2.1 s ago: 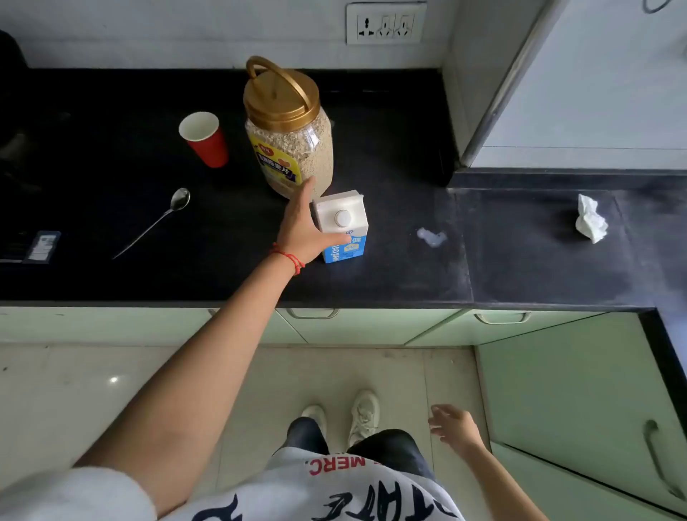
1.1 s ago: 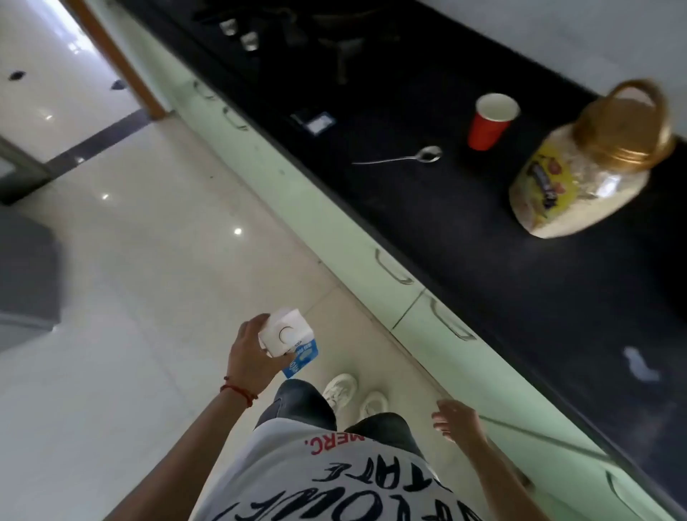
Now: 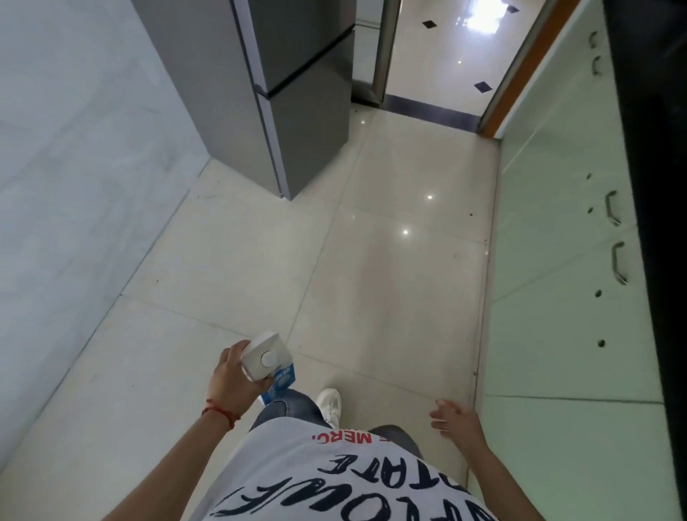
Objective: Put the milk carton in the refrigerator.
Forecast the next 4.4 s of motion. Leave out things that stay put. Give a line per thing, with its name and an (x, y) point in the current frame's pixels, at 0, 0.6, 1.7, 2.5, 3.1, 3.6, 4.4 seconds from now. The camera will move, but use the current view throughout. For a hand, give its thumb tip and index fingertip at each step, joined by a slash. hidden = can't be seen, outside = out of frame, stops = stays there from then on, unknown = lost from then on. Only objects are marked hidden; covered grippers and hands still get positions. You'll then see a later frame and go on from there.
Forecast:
blue and white milk carton: (269, 366) (242, 285) (206, 135) (223, 131) (252, 115) (287, 37) (398, 3)
gray upper refrigerator door: (301, 38) (301, 38) (301, 38) outside outside outside outside
left hand: (273, 379)/(252, 345) (238, 239)/(210, 223) (171, 45)/(147, 25) (193, 32)/(170, 15) (222, 14)/outside outside outside
right hand: (438, 403)/(433, 404) (380, 242)/(377, 248) outside outside outside outside outside

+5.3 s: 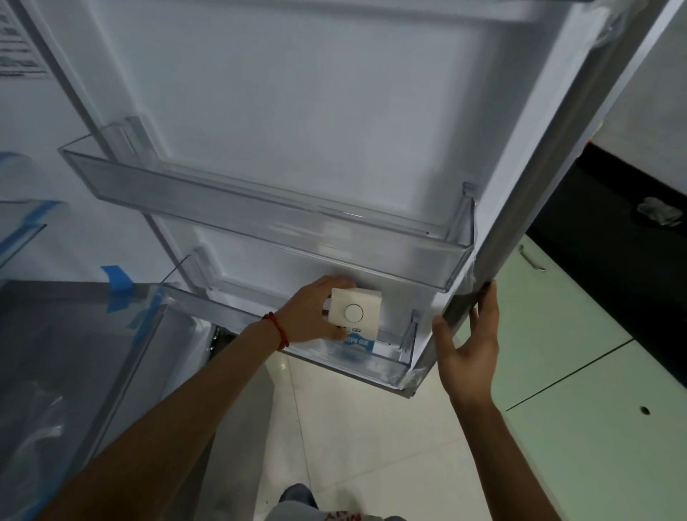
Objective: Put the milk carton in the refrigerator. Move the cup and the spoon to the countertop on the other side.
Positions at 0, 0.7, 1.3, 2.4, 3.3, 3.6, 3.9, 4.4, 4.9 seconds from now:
blue and white milk carton: (354, 317) (313, 334) (313, 334) hidden hidden hidden hidden hidden hidden
gray upper refrigerator door: (343, 172) (347, 192) (333, 241) (95, 258) (89, 343) (89, 343) (89, 343) hidden hidden
left hand: (346, 335)/(351, 285) (295, 360)/(283, 347) (190, 474)/(188, 407) unknown
right hand: (437, 316)/(489, 277) (417, 361)/(478, 317) outside/(413, 474) outside outside outside outside outside unknown

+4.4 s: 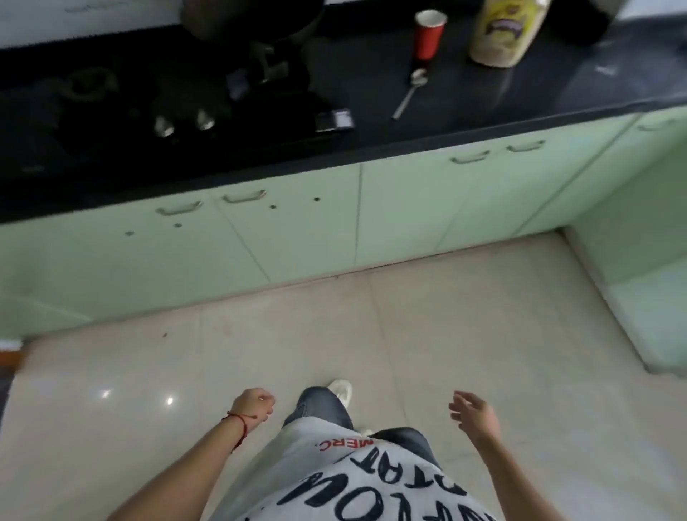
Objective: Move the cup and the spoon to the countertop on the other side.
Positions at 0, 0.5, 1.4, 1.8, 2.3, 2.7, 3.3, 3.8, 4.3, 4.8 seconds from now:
red paper cup: (428, 34) (428, 34) (428, 34) (428, 34) (428, 34) (428, 34) (428, 34) (424, 29) (427, 25) (396, 143)
metal spoon: (409, 95) (409, 95) (409, 95) (409, 95) (409, 95) (407, 93) (472, 80) (491, 73) (487, 72) (450, 108)
left hand: (271, 402)/(276, 407) (371, 298)/(370, 303) (427, 230)/(430, 233) (433, 189)/(439, 192) (423, 180)/(428, 183) (421, 195)/(430, 186) (430, 56)/(421, 56) (441, 25)/(405, 12) (444, 23)/(417, 11) (417, 131)/(380, 133)
right hand: (455, 400)/(450, 401) (518, 436)/(509, 432) (572, 251)/(565, 250) (535, 170)/(527, 174) (440, 65)/(432, 66) (415, 73)/(412, 80) (478, 58)/(477, 60) (501, 60)/(502, 51) (493, 58)/(495, 49) (441, 82)/(442, 81)

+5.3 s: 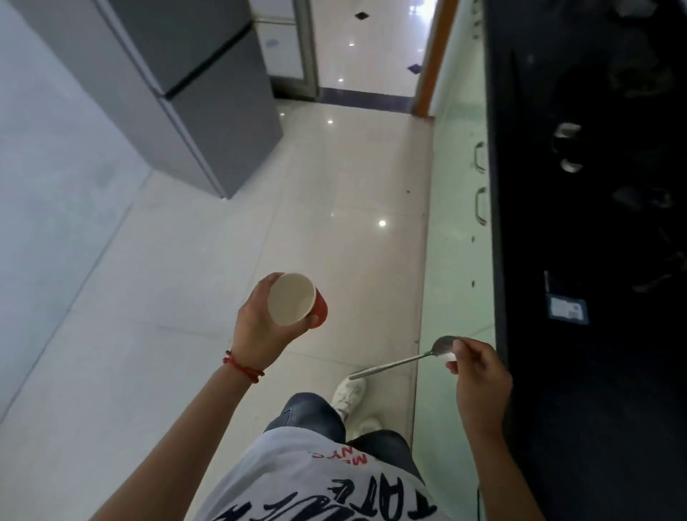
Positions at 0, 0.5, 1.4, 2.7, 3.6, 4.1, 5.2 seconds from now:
red paper cup: (297, 301) (241, 230) (306, 56) outside outside outside outside
metal spoon: (406, 360) (353, 253) (381, 101) outside outside outside outside
left hand: (315, 316)/(285, 273) (257, 240)/(228, 210) (320, 62)/(301, 54) outside outside outside outside
right hand: (458, 344)/(453, 341) (387, 232)/(384, 230) (405, 84)/(404, 83) outside outside outside outside

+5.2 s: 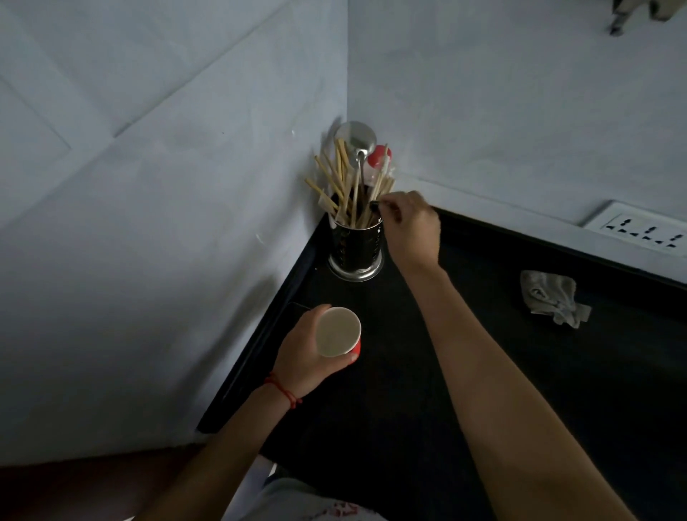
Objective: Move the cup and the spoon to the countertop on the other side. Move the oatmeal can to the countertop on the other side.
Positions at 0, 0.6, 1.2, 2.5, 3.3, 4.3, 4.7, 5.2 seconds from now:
red paper cup: (338, 333) (409, 276) (434, 220) (456, 270) hidden hidden hidden hidden
left hand: (361, 353)/(336, 303) (416, 304)/(395, 258) (438, 241)/(414, 205) outside/(504, 504) outside outside outside unknown
right hand: (386, 204)/(383, 199) (434, 322)/(453, 303) (433, 326)/(449, 309) outside outside unknown

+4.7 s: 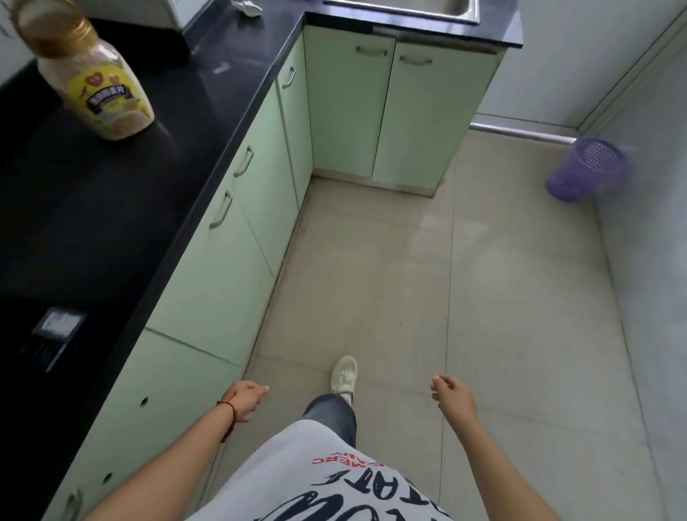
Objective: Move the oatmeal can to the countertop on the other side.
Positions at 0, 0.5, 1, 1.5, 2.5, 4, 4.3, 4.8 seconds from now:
oatmeal jar with gold lid: (91, 81) (91, 81) (91, 81) (91, 81) (90, 81) (170, 97) (211, 152) (317, 328)
left hand: (265, 390)/(258, 399) (320, 234)/(319, 242) (303, 229)/(306, 230) (261, 197)/(263, 193) (110, 99)/(58, 99) (169, 77)/(158, 123) (216, 134)/(215, 193) (329, 327)/(333, 365)
right hand: (434, 378)/(430, 379) (454, 283)/(450, 286) (404, 179)/(402, 185) (300, 140)/(296, 145) (121, 76)/(107, 56) (160, 69)/(141, 81) (199, 125)/(171, 141) (301, 294)/(267, 360)

